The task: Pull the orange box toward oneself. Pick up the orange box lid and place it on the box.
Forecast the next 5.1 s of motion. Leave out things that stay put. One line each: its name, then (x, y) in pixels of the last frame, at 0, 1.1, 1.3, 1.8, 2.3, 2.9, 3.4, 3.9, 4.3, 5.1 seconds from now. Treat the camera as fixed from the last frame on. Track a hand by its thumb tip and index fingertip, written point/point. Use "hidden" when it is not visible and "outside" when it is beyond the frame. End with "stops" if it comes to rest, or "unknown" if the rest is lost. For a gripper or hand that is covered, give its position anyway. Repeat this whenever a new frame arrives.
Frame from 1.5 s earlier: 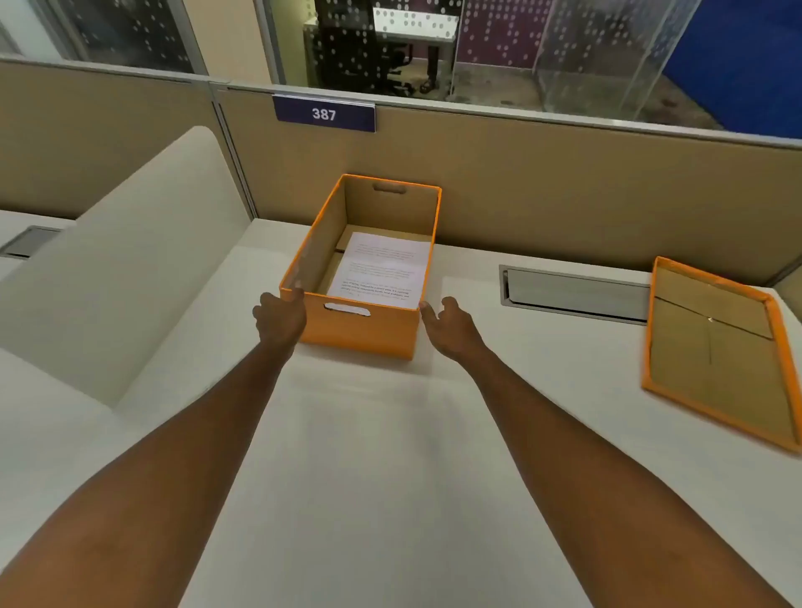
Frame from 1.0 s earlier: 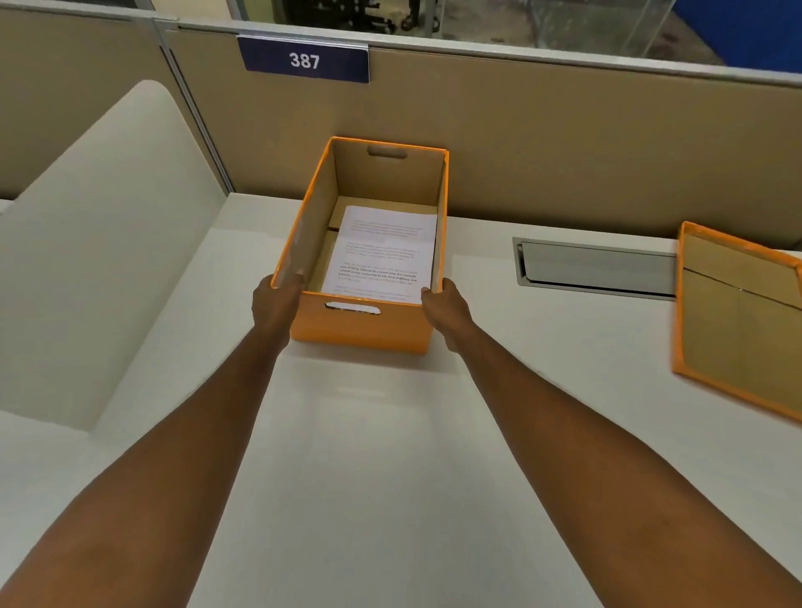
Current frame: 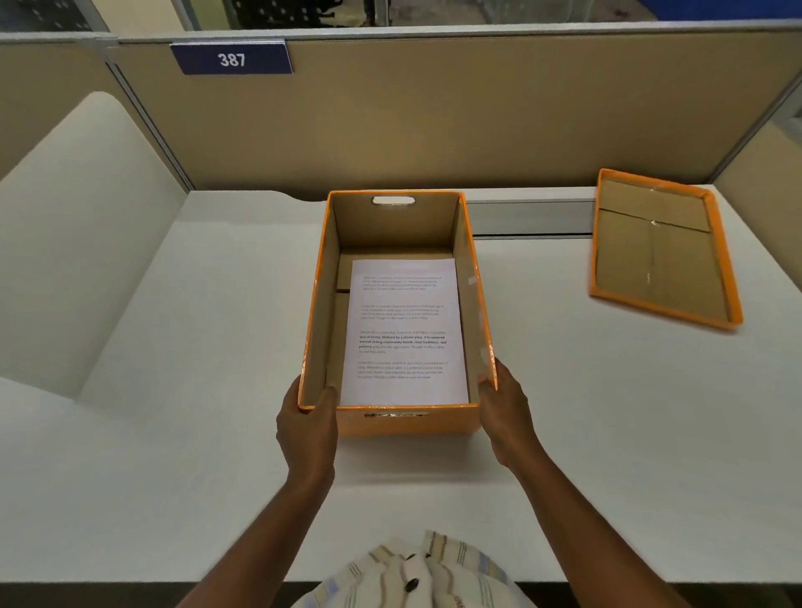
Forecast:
orange box lid: (660, 248) (660, 248) (660, 248) (660, 248) (656, 246) (651, 244) (668, 170) (530, 180) (406, 268) (402, 315)
left hand: (327, 382)/(318, 371) (561, 280)/(552, 284) (574, 270)/(564, 292) (596, 261)/(589, 273) (607, 270)/(576, 274) (592, 274)/(587, 279) (729, 166)/(675, 192) (516, 200)/(508, 178) (321, 300)/(339, 268) (334, 327)/(331, 312)
right hand: (484, 376)/(487, 353) (587, 318)/(591, 324) (619, 306)/(621, 313) (679, 281)/(694, 285) (715, 291)/(744, 297) (735, 290)/(730, 293) (753, 222)/(782, 204) (525, 260)/(560, 193) (532, 283)/(520, 307) (466, 355)/(495, 351)

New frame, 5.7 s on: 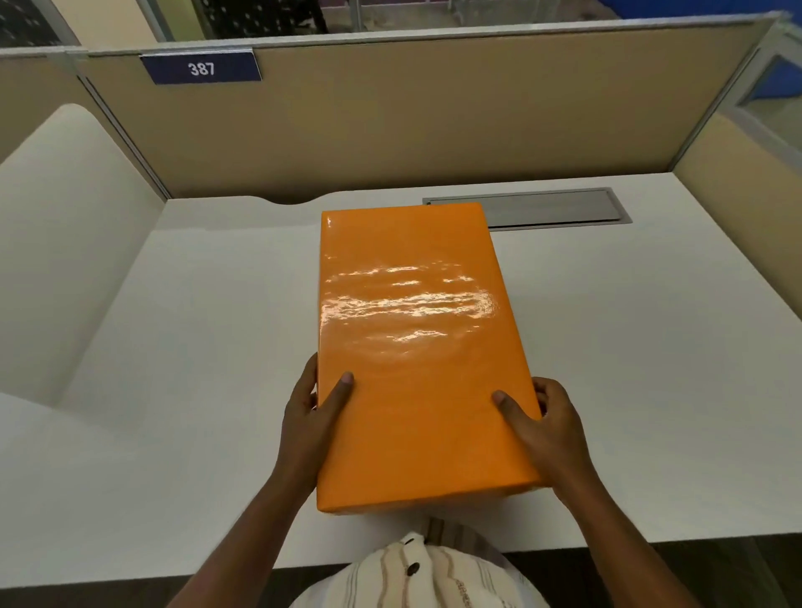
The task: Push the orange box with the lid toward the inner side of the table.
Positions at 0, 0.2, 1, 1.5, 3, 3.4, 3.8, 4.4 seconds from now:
orange cardboard box: (420, 395) (422, 387) (421, 360) (421, 360) (421, 360) (432, 358) (440, 362) (363, 342)
orange box lid: (417, 351) (421, 346) (411, 342) (422, 335) (424, 332) (429, 329) (433, 332) (367, 311)
left hand: (347, 371)/(324, 346) (350, 368)/(323, 340) (349, 360)/(328, 345) (355, 337)/(334, 325) (344, 244)/(338, 252) (343, 355)/(333, 331) (340, 358)/(329, 342) (274, 378)/(278, 353)
right hand: (500, 396)/(520, 378) (500, 392)/(518, 374) (488, 370)/(505, 357) (497, 365)/(515, 353) (499, 241)/(514, 237) (499, 365)/(516, 339) (510, 369)/(516, 344) (478, 361)/(467, 337)

